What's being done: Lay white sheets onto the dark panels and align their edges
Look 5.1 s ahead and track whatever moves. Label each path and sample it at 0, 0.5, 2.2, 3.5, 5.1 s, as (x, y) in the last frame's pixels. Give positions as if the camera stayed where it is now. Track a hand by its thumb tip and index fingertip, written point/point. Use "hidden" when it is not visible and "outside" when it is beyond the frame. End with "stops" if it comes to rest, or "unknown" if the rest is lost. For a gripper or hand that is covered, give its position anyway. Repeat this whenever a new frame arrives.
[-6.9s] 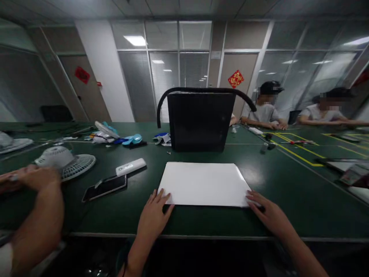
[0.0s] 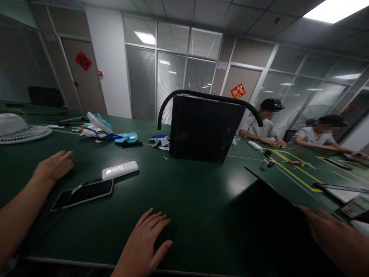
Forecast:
dark flat screen panel: hidden (282, 206) (216, 227) (200, 201) (196, 197)
left hand: (169, 241)/(172, 220) (170, 236)/(172, 220) (103, 222)/(141, 207) (166, 228)/(165, 211) (163, 223)/(162, 209)

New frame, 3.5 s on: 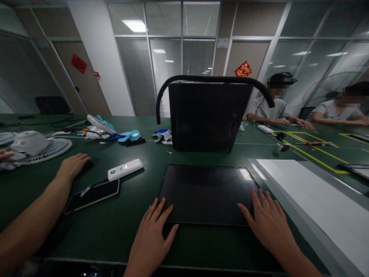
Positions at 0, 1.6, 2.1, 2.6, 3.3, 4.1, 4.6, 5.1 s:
glossy translucent sheet: (311, 204) (311, 204) (281, 200) (258, 197) (205, 191) stops
opaque white sheet: (317, 202) (317, 202) (317, 202) (317, 202) (317, 202) (317, 202) (300, 199) (276, 196)
left hand: (174, 224)/(172, 207) (170, 219)/(168, 206) (169, 220)/(168, 206) (169, 219)/(167, 204) (167, 217)/(164, 206) (165, 217)/(161, 206) stops

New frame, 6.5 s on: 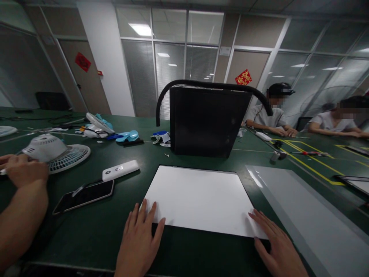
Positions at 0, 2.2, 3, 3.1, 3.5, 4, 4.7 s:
frosted translucent sheet: (303, 209) (234, 201) (208, 202) (200, 199) (194, 199) (190, 195) (188, 193)
right hand: (256, 237)/(252, 215) (265, 247)/(253, 233) (268, 237)/(261, 229) (264, 234)/(257, 224) (260, 235)/(254, 216) (250, 234)/(250, 212) (249, 234)/(249, 212)

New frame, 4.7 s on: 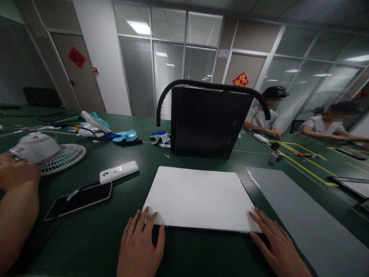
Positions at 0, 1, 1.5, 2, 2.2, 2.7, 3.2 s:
frosted translucent sheet: (304, 212) (304, 212) (264, 200) (233, 190) (204, 199) stops
left hand: (160, 226)/(157, 215) (158, 226)/(155, 216) (159, 226)/(155, 214) (157, 223)/(145, 204) (158, 221)/(143, 202) (161, 224)/(152, 210) (161, 223)/(152, 208)
right hand: (253, 236)/(252, 213) (268, 238)/(265, 220) unknown

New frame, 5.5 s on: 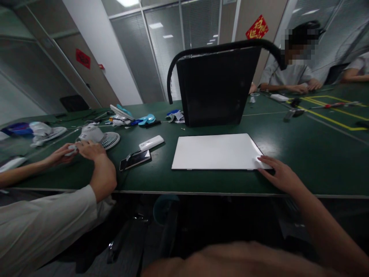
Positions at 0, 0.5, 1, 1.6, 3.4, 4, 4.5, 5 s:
dark flat screen panel: hidden hidden hidden (218, 153) (283, 181) (272, 174) stops
opaque white sheet: hidden hidden hidden hidden (301, 162) (294, 158) (301, 159) (303, 158)
frosted translucent sheet: (216, 152) (216, 152) (216, 152) (216, 153) (300, 165) (297, 161) (312, 160) (328, 160)
right hand: (260, 169)/(258, 159) (260, 169)/(258, 159) (262, 167)/(260, 158) (264, 164)/(267, 162) unknown

